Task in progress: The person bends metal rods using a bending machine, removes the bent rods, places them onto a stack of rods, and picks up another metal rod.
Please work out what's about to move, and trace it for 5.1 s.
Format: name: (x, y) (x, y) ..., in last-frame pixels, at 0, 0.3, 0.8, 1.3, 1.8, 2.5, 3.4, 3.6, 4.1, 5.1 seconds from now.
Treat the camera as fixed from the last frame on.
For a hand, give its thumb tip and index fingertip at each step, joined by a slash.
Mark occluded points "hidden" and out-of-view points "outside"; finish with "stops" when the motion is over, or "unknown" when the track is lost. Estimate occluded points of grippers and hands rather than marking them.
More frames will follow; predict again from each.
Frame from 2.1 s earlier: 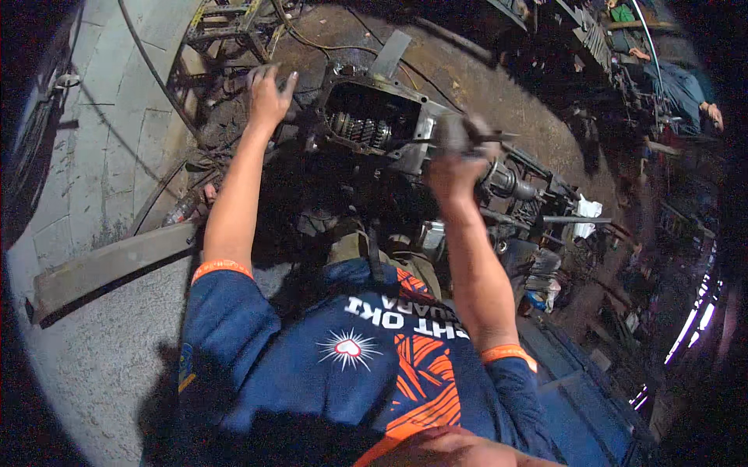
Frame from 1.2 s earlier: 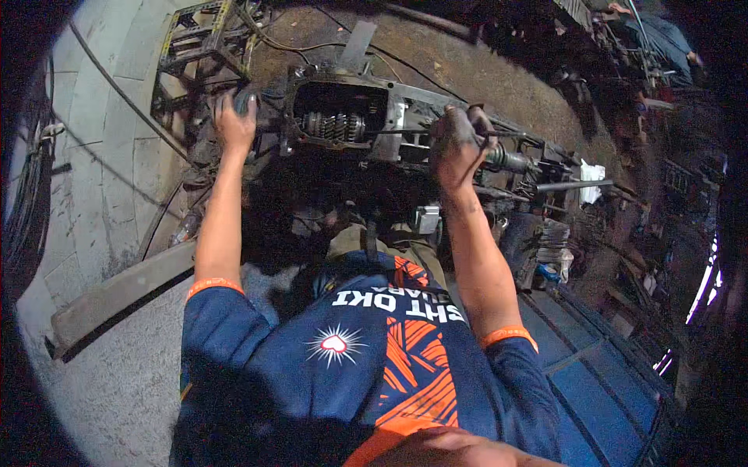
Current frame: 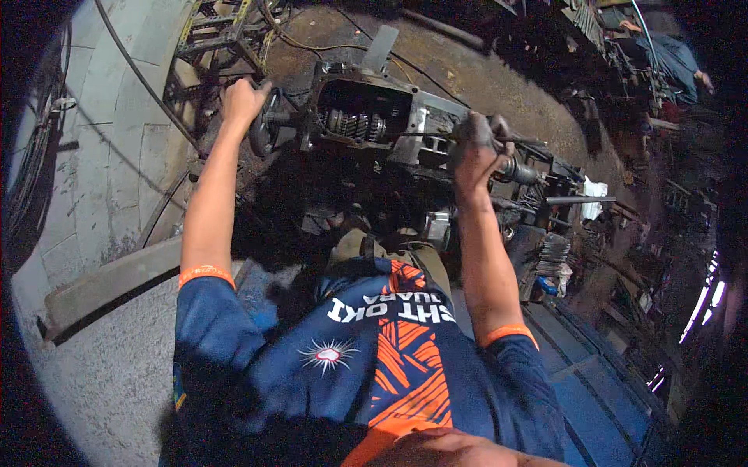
thin metal lever bar: (465, 138) (456, 139) (464, 144) (460, 123) (467, 152) (495, 244) (455, 230) (450, 225) (354, 209) (354, 209)
green switch lever: hidden hidden hidden hidden hidden hidden hidden hidden (432, 230) (453, 239)
left hand: (267, 85)/(248, 93) (269, 80)/(253, 74) (260, 119)/(250, 127) (263, 77)/(238, 79) (284, 94)/(265, 76) (278, 85)/(258, 70) (405, 251)/(401, 241) (429, 241)/(420, 234) (437, 243)/(432, 239) (461, 242)/(452, 239)
right hand: (469, 117)/(472, 129) (447, 121)/(450, 127) (473, 123)/(477, 136) (447, 103)/(455, 111) (456, 122)/(462, 123) (490, 237)/(496, 255) (482, 269)/(481, 261) (471, 252)/(468, 246) (526, 222)/(528, 199) (569, 190)/(569, 180)

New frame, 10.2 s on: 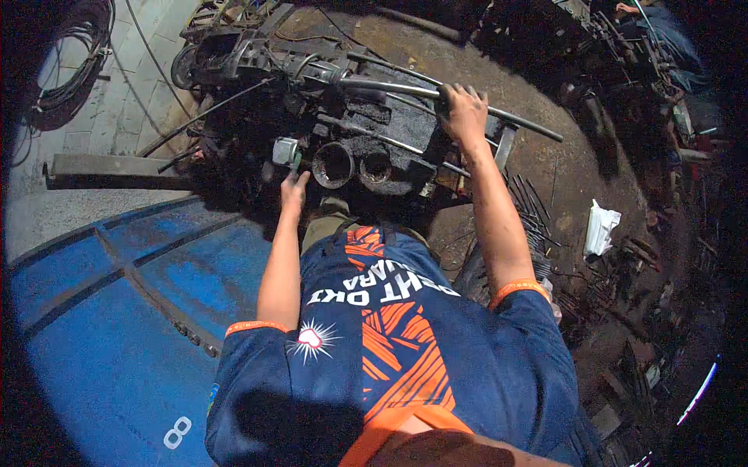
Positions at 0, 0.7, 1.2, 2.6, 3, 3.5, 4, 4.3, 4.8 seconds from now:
long thick steel handle bar: (456, 99) (458, 101) (459, 102) (463, 105) (463, 106) (465, 107) (465, 107) (467, 108) (471, 112)
left hand: (307, 172)/(303, 169) (308, 173)/(303, 174) (305, 173)/(300, 172) (307, 175)/(303, 173) (304, 174)/(299, 175) (305, 176)/(299, 173) (304, 175)/(301, 172) (305, 174)/(301, 171) (295, 172)/(288, 173)
right hand: (441, 108)/(444, 87) (447, 108)/(448, 88) (443, 113)/(448, 92) (448, 113)/(452, 92) (454, 114)/(453, 94) (453, 115)/(454, 95) (449, 119)/(454, 95) (455, 116)/(454, 95) (468, 113)/(460, 98)

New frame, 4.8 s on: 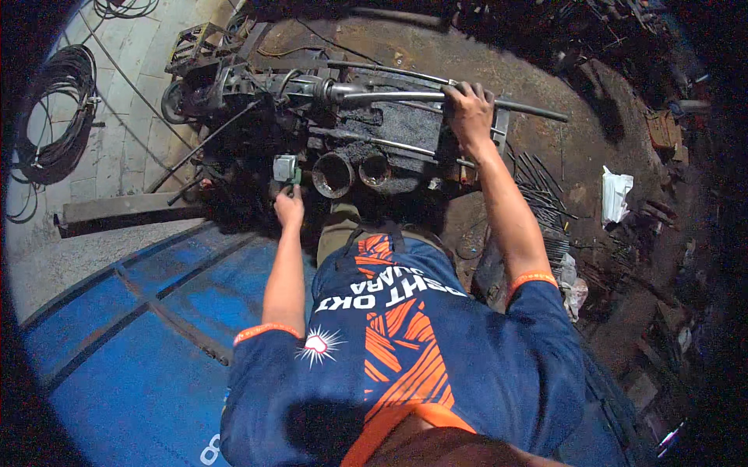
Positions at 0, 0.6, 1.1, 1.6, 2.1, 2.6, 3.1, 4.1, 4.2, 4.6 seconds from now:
long thick steel handle bar: (458, 99) (456, 103) (474, 114) (452, 114) (454, 79) (489, 86) (475, 101) (462, 98) (460, 95) (448, 89)
left hand: (296, 188)/(290, 189) (310, 201)/(309, 202) (364, 115)/(354, 95) (388, 118)/(367, 117) (389, 215)/(378, 216) (436, 158)/(415, 122) (529, 138)/(511, 110) (407, 112)/(414, 116) (415, 111)/(422, 117) (407, 115)/(412, 118)
right hand: (455, 101)/(444, 87) (456, 115)/(445, 90) (552, 100)/(547, 97) (523, 98)/(526, 104) (401, 96)/(393, 95) (601, 161)/(597, 157) (486, 200)/(484, 193) (505, 165)/(497, 171) (510, 167)/(502, 170) (521, 160)/(518, 154)

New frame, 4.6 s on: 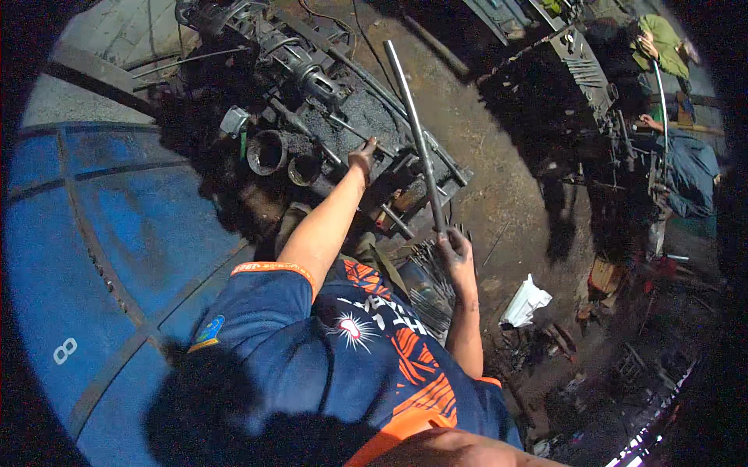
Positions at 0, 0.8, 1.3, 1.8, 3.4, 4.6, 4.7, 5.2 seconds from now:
long thick steel handle bar: (420, 140) (398, 133) (414, 147) (410, 150) (434, 114) stops
thin steel rod: (365, 139) (341, 134) (346, 133) (250, 147) (156, 211) (188, 248) (274, 221) (470, 322)
left hand: (373, 138)/(377, 143) (350, 121)/(350, 127) (343, 125)/(345, 131) (228, 146)/(236, 141) (147, 242)/(145, 209) (187, 242)/(183, 226) (280, 229)/(282, 217) (461, 322)/(466, 312)
right hand: (439, 239)/(442, 231) (477, 209)/(480, 198) (489, 209)/(490, 200) (475, 216)/(478, 203) (165, 202)/(164, 191) (306, 276)/(317, 263) (311, 271)/(324, 254) (443, 325)/(459, 327)

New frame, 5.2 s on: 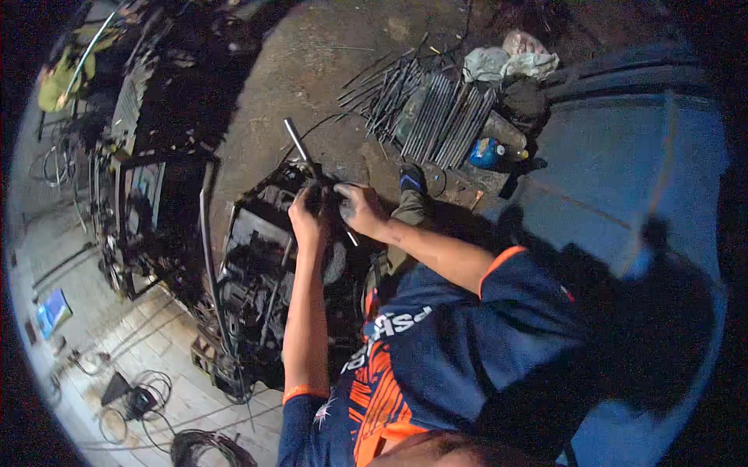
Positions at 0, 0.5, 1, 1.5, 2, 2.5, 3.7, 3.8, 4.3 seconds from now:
thin steel rod: (321, 181) (396, 115) (407, 121) (408, 123) (413, 122) (413, 122) hidden hidden hidden
thin steel rod: hidden hidden hidden hidden hidden hidden (345, 152) (320, 180) (220, 358)
left hand: (321, 196)/(313, 190) (399, 109)/(397, 109) (411, 112)/(413, 103) (408, 114)/(413, 106) (411, 119)/(411, 111) (410, 112)/(411, 104) (328, 154)/(331, 156) (290, 192)/(297, 191) (227, 368)/(226, 364)
right hand: (340, 207)/(335, 187) (402, 129)/(403, 120) (412, 118)/(416, 110) (432, 125)/(434, 117) (457, 153)/(462, 146) (456, 158)/(461, 152) (434, 166)/(422, 155) (431, 157)/(410, 157) (229, 346)/(221, 335)

